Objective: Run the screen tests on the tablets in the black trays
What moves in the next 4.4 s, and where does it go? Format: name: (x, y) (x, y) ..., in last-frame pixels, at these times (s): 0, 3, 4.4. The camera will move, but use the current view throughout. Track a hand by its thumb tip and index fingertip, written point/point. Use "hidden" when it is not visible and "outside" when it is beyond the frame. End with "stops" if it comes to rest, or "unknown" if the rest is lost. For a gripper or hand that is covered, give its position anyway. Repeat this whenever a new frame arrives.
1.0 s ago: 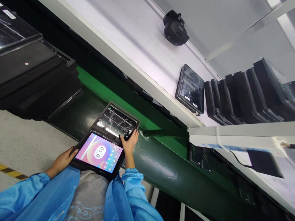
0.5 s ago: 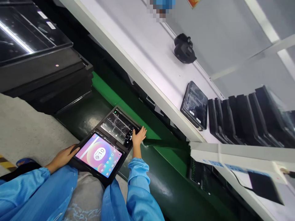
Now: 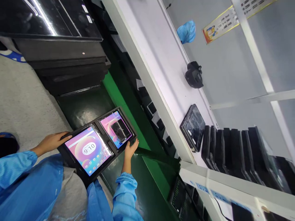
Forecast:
black tray holding two tablets: (100, 141) (90, 150) (94, 148)
right hand: (129, 142)/(136, 138) (126, 149)/(126, 144) (122, 135)/(127, 132)

